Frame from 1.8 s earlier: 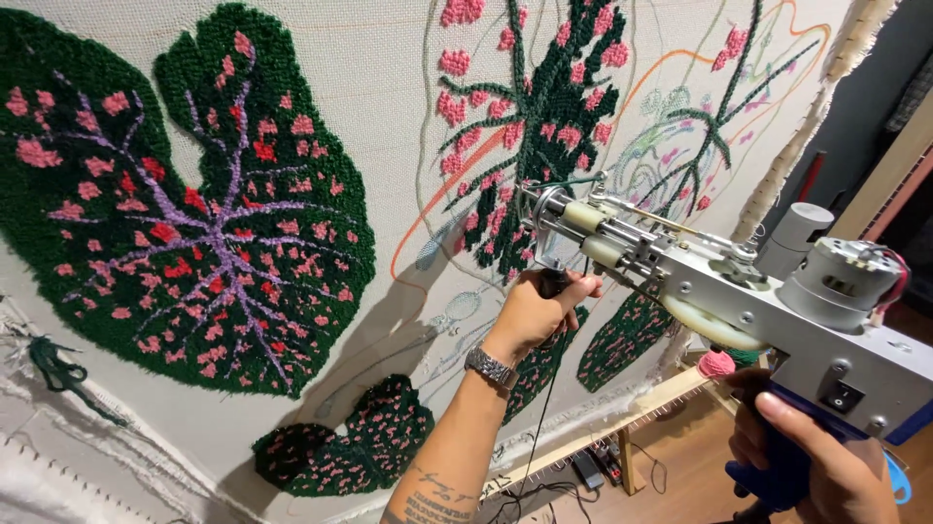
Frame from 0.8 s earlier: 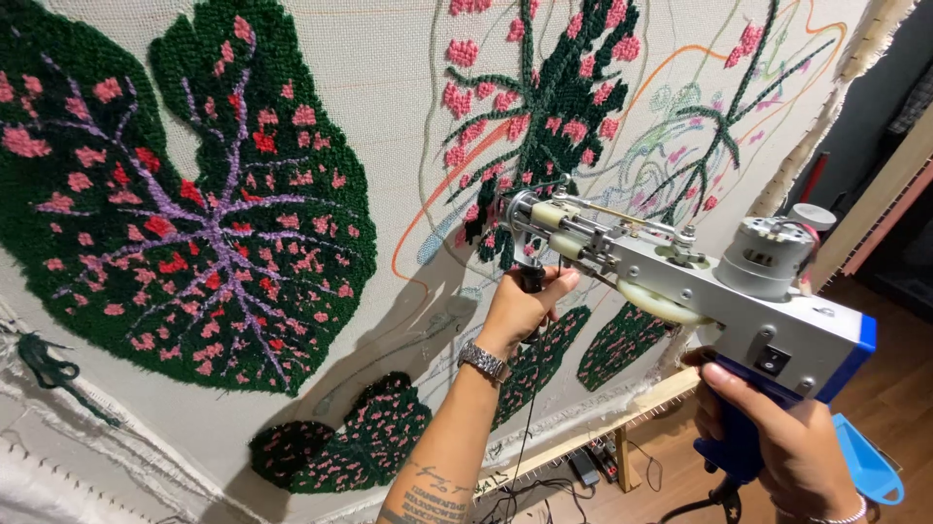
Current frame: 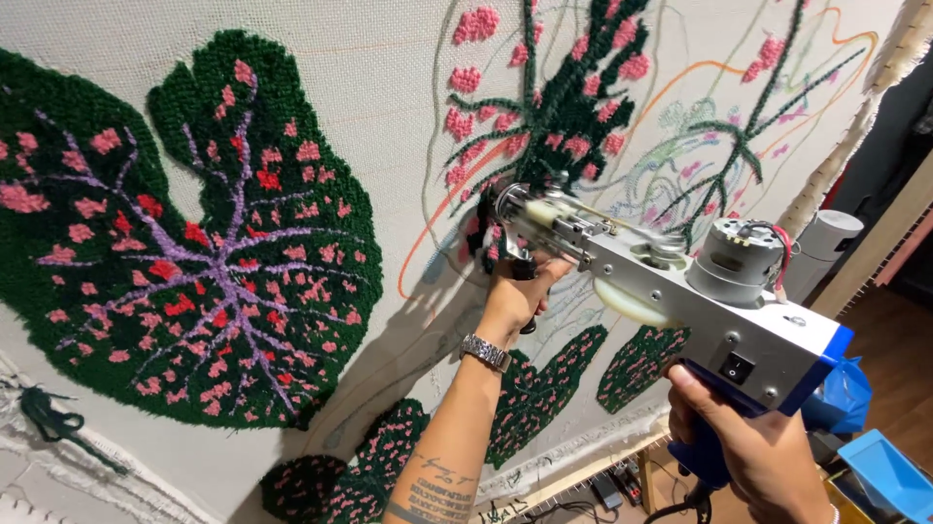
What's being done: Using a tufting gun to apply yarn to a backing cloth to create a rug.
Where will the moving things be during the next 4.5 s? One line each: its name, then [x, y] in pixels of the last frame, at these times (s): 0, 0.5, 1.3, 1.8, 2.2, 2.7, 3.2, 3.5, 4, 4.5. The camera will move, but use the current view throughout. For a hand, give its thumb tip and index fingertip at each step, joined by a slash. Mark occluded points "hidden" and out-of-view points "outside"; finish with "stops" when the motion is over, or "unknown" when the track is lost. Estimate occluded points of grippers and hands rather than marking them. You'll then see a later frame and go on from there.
silver and blue tufting gun: [681, 309] [702, 313] [744, 335] [717, 322] [672, 315] [677, 306] [696, 311] [736, 323] [776, 343] [786, 377]
left hand: [561, 268]/[559, 267] [566, 279]/[565, 263] [597, 323]/[591, 332] [591, 306]/[589, 308] [560, 285]/[554, 286] [559, 273]/[558, 264] [570, 271]/[568, 261] [590, 285]/[592, 286] [596, 302]/[595, 291] [496, 229]/[488, 219]
right hand: [682, 378]/[686, 378] [711, 386]/[701, 379] [773, 417]/[759, 406] [735, 400]/[736, 406] [673, 391]/[681, 392] [676, 383]/[687, 377] [699, 384]/[697, 383] [754, 405]/[736, 395] [794, 433]/[753, 418] [790, 454]/[754, 433]

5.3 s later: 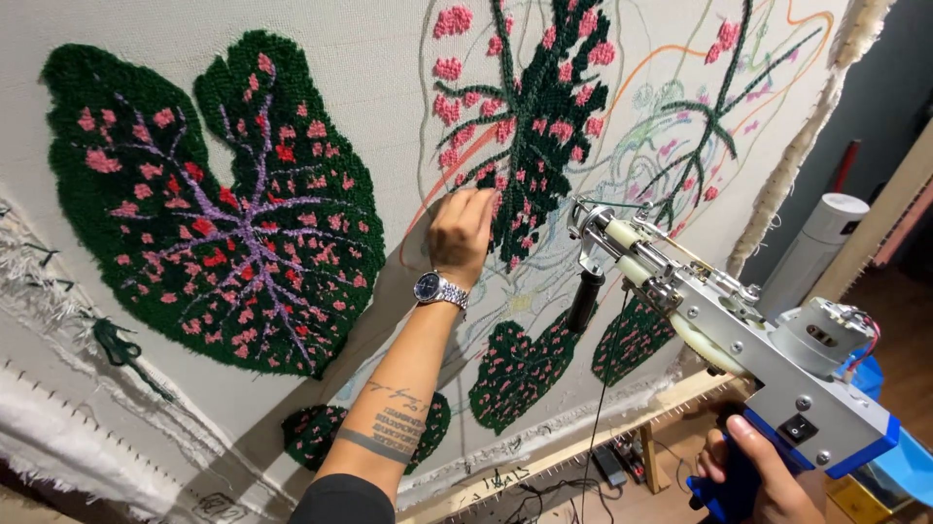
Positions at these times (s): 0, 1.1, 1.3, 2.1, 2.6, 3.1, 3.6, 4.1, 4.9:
silver and blue tufting gun: [741, 354] [742, 376] [745, 369] [790, 314] [757, 307] [738, 320] [744, 327] [723, 316] [699, 303]
left hand: [494, 201]/[489, 193] [448, 210]/[459, 201] [453, 213]/[458, 207] [521, 280]/[512, 287] [629, 324]/[604, 300] [598, 308]/[593, 316] [601, 310]/[596, 320] [588, 288]/[570, 278] [578, 284]/[559, 275]
right hand: [737, 424]/[739, 414] [736, 449]/[726, 438] [742, 442]/[725, 430] [818, 382]/[801, 353] [799, 369]/[761, 365] [776, 378]/[737, 374] [779, 388]/[745, 379] [745, 383]/[725, 363] [718, 362]/[700, 351]

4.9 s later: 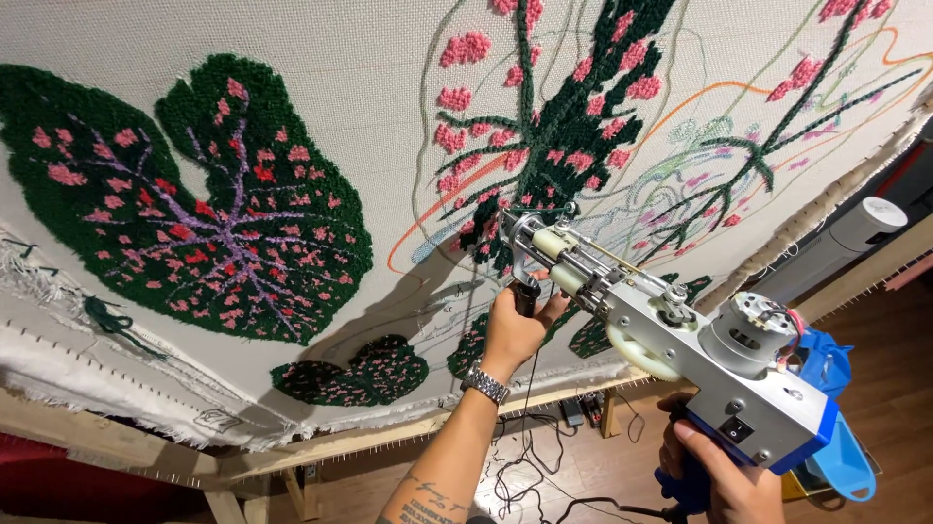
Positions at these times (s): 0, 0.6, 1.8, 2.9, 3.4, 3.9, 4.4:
silver and blue tufting gun: [685, 357] [582, 330] [587, 336] [599, 318] [634, 328] [712, 359] [688, 355]
left hand: [565, 299]/[550, 280] [515, 271]/[505, 265] [496, 263]/[485, 269] [506, 233]/[503, 235] [526, 254]/[522, 246] [574, 280]/[573, 286] [566, 296]/[570, 302]
right hand: [682, 429]/[670, 406] [588, 425]/[602, 391] [568, 414]/[564, 399] [579, 406]/[580, 388] [620, 418]/[623, 391] [705, 453]/[697, 421] [691, 441]/[681, 418]

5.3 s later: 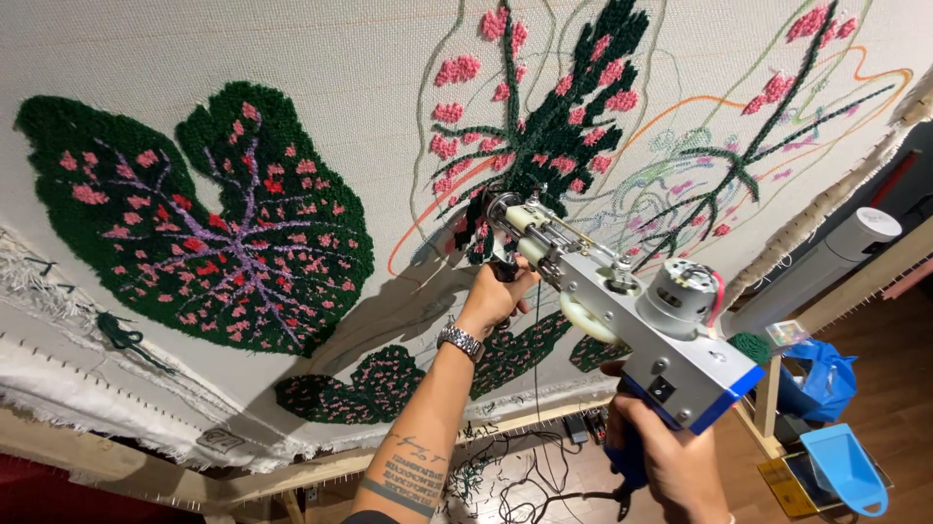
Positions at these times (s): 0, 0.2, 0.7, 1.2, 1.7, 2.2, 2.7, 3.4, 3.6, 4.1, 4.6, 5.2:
silver and blue tufting gun: [627, 323] [621, 324] [629, 337] [664, 357] [658, 345] [617, 329] [628, 340] [665, 347] [666, 346] [670, 349] [669, 350] [656, 341]
left hand: [538, 276]/[537, 278] [530, 273]/[530, 274] [534, 283]/[525, 283] [554, 305]/[544, 302] [554, 300]/[540, 295] [535, 279]/[525, 281] [535, 286]/[531, 283] [554, 295]/[547, 293] [554, 295]/[548, 293] [556, 294]/[550, 296] [554, 297]/[548, 293] [551, 289]/[543, 287]
right hand: [625, 402]/[623, 387] [613, 400]/[610, 384] [620, 412]/[617, 391] [658, 438]/[642, 407] [660, 427]/[651, 410] [615, 409]/[610, 397] [628, 413]/[628, 396] [669, 423]/[654, 403] [669, 423]/[655, 403] [673, 422]/[669, 421] [676, 423]/[672, 420] [663, 419]/[653, 407]

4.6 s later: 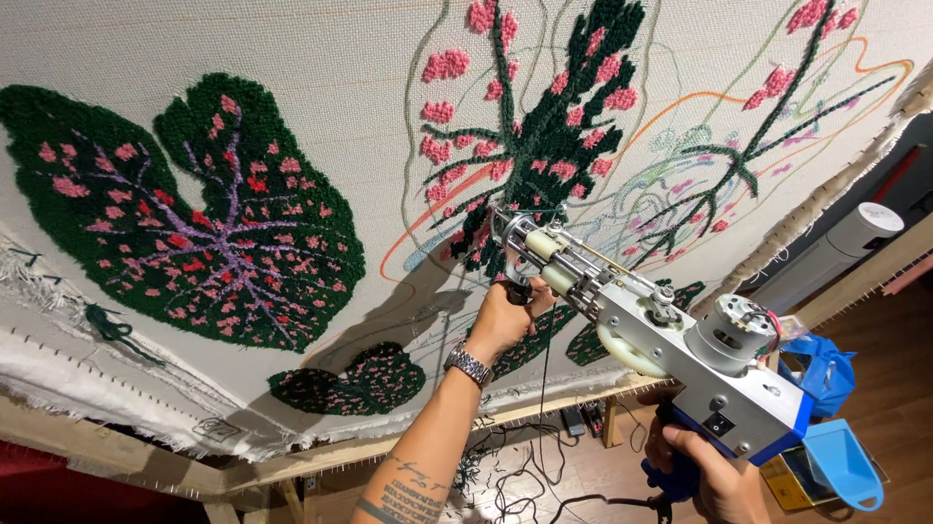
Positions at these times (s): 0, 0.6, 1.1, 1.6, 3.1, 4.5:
silver and blue tufting gun: [669, 354] [656, 345] [593, 333] [600, 331] [704, 357] [639, 331]
left hand: [551, 297]/[546, 292] [548, 288]/[541, 286] [520, 273]/[517, 284] [524, 266]/[520, 277] [571, 295]/[568, 297] [544, 276]/[539, 279]
right hand: [675, 430]/[671, 427] [661, 426]/[651, 413] [594, 420]/[599, 394] [599, 418]/[602, 401] [706, 449]/[677, 406] [631, 411]/[629, 385]

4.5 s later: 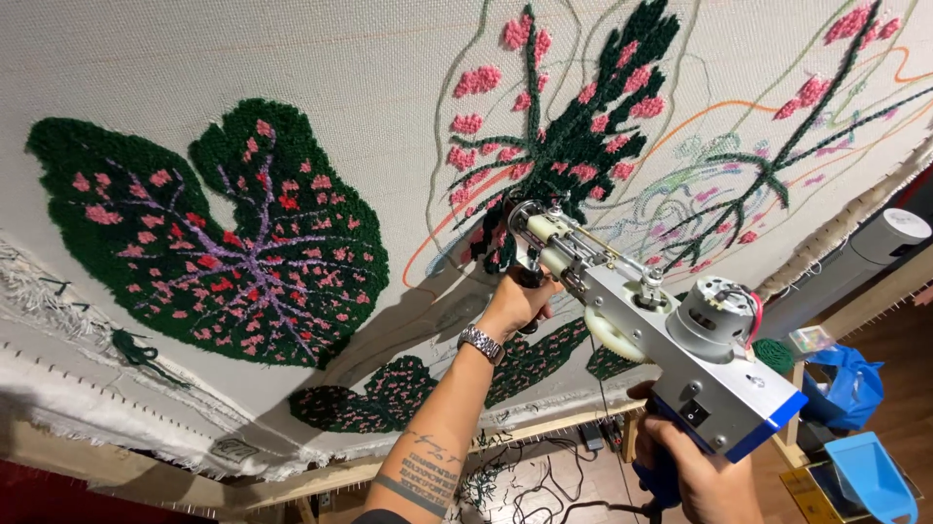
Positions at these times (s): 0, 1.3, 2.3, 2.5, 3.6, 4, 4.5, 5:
silver and blue tufting gun: [659, 342] [696, 346] [705, 349] [692, 340] [657, 328] [686, 334] [764, 369] [635, 328]
left hand: [560, 286]/[555, 289] [574, 290]/[574, 280] [587, 309]/[581, 317] [581, 303]/[578, 308] [559, 266]/[552, 281] [576, 269]/[561, 283] [615, 296]/[612, 307] [507, 320]/[504, 320]
right hand: [653, 424]/[650, 397] [698, 436]/[681, 411] [716, 442]/[710, 443] [703, 435]/[700, 436] [653, 421]/[648, 393] [686, 422]/[670, 398] [776, 470]/[744, 434] [779, 370]/[690, 347]

